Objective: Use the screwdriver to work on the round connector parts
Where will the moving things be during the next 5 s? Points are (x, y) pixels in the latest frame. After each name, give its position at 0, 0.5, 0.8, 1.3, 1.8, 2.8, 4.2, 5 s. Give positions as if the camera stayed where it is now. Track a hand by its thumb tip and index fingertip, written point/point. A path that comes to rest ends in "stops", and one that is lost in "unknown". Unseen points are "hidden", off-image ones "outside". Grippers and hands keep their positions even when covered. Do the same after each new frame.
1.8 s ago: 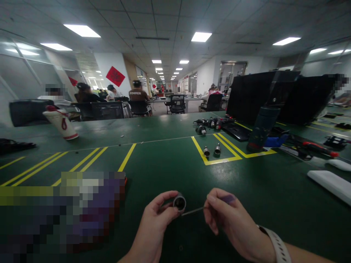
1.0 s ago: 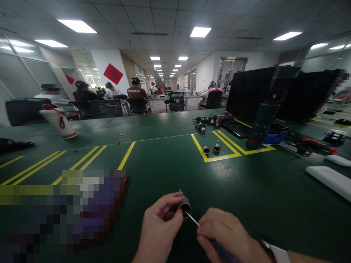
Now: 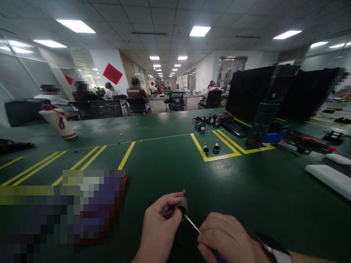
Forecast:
purple-handled screwdriver: (205, 239) (205, 235) (207, 237) (212, 216) (207, 234) (209, 236) (204, 238) (209, 232)
left hand: (181, 206)/(184, 203) (181, 200)/(179, 195) (181, 201)/(179, 195) (181, 202)/(181, 188) (184, 205)/(184, 194) (182, 205)/(182, 195) (183, 205)/(182, 199) (183, 204)/(184, 195)
right hand: (203, 243)/(202, 259) (196, 234)/(203, 252) (198, 236)/(207, 253) (204, 215)/(206, 230) (201, 232)/(195, 241) (202, 236)/(197, 245) (200, 235)/(193, 246) (204, 231)/(198, 240)

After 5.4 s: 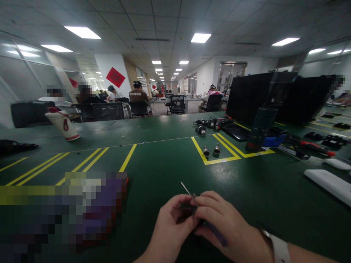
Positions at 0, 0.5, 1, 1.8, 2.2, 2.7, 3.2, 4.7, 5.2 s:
purple-handled screwdriver: (203, 213) (230, 153) (222, 152) (193, 213) (197, 219) (199, 207) (210, 199) (215, 235) (211, 241)
round metal connector: (194, 207) (224, 153) (222, 152) (219, 152) stops
round metal connector: (206, 152) (206, 152) (206, 152) (182, 204) (187, 213) (178, 215) (178, 213) (182, 207) (181, 208)
left hand: (201, 214)/(195, 199) (195, 219)/(192, 204) (194, 220)/(195, 207) (185, 225)/(190, 225) (188, 256)/(199, 232) (187, 239)/(197, 230) (180, 223)/(192, 224) (185, 211)/(187, 196) (184, 210)/(187, 198)
right hand: (199, 227)/(195, 225) (227, 154)/(224, 153) (217, 152)/(217, 150) (193, 224)/(186, 218) (200, 253)/(187, 229) (202, 244)/(191, 216) (203, 196)/(203, 207) (207, 238)/(205, 253) (201, 245)/(203, 259)

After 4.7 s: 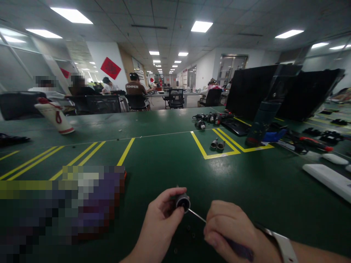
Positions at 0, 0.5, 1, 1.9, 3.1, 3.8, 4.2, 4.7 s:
purple-handled screwdriver: (217, 230) (212, 236) (213, 236) (214, 237) (216, 220) (213, 219) (215, 215) (209, 239)
round metal connector: (183, 202) (182, 203) (183, 203) (182, 202) (179, 199) (177, 197) (178, 198) (175, 196)
left hand: (185, 205)/(186, 191) (184, 205)/(187, 193) (186, 205)/(188, 194) (185, 203)/(187, 194) (183, 201)/(184, 188) (180, 199)/(181, 185) (180, 201)/(181, 187) (178, 198)/(178, 185)
right hand: (209, 233)/(207, 248) (203, 240)/(204, 253) (204, 235)/(204, 251) (204, 235)/(205, 251) (198, 216)/(212, 246) (201, 207)/(211, 238) (197, 209)/(210, 237) (200, 249)/(211, 254)

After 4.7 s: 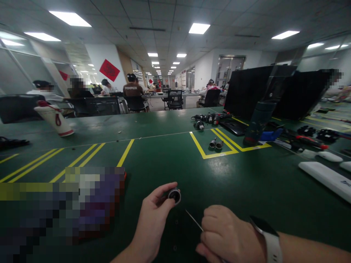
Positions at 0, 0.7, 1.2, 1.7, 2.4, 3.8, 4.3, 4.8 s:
purple-handled screwdriver: (207, 235) (205, 232) (204, 233) (204, 236) (203, 239) (204, 236) (215, 240) (202, 235)
round metal connector: (174, 196) (180, 201) (180, 202) (182, 204) (182, 205) (182, 205) (173, 197) (173, 193)
left hand: (177, 197)/(176, 184) (184, 202)/(184, 190) (184, 200)/(185, 190) (184, 202)/(186, 191) (184, 202)/(187, 192) (183, 203)/(186, 192) (177, 193)/(177, 184) (175, 190)/(175, 180)
right hand: (198, 245)/(209, 250) (195, 245)/(206, 249) (192, 242)/(205, 249) (192, 245)/(205, 253) (191, 241)/(203, 254) (193, 241)/(203, 252) (199, 231)/(208, 261) (186, 224)/(199, 259)

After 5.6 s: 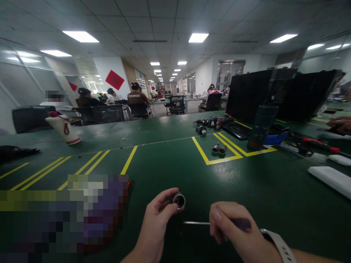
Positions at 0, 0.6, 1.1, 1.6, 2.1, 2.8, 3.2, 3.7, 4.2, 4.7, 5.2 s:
purple-handled screwdriver: (218, 224) (214, 229) (214, 237) (215, 241) (180, 233) (223, 160) (231, 155) (216, 175) (199, 177) (194, 199) (196, 193)
round metal connector: (179, 201) (185, 206) (183, 210) (178, 204) (155, 187) (171, 193) (175, 195) (184, 195) (173, 187) (170, 193) (170, 192)
left hand: (177, 203)/(178, 190) (186, 210)/(184, 197) (185, 206)/(190, 200) (178, 200)/(182, 194) (156, 186)/(154, 178) (173, 195)/(172, 184) (177, 202)/(179, 187) (184, 202)/(187, 184) (182, 189)/(178, 181) (180, 190)/(175, 194) (180, 190)/(175, 194)
right hand: (212, 211)/(213, 240) (206, 226)/(204, 243) (206, 236)/(205, 254) (207, 245)/(202, 254) (186, 245)/(174, 245) (227, 162)/(218, 161) (229, 157)/(225, 156) (212, 178)/(209, 177) (194, 172)/(193, 183) (188, 201)/(190, 206) (188, 193)/(191, 200)

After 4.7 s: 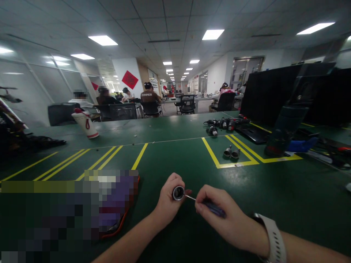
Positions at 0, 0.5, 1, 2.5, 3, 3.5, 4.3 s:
purple-handled screwdriver: (204, 204) (206, 197) (203, 195) (203, 197) (204, 195) (206, 201) (205, 199)
right hand: (198, 205)/(199, 211) (198, 196)/(200, 204) (199, 194)/(202, 201) (198, 195)/(201, 202) (199, 193)/(202, 200) (199, 199)/(200, 209) (199, 198)/(199, 207)

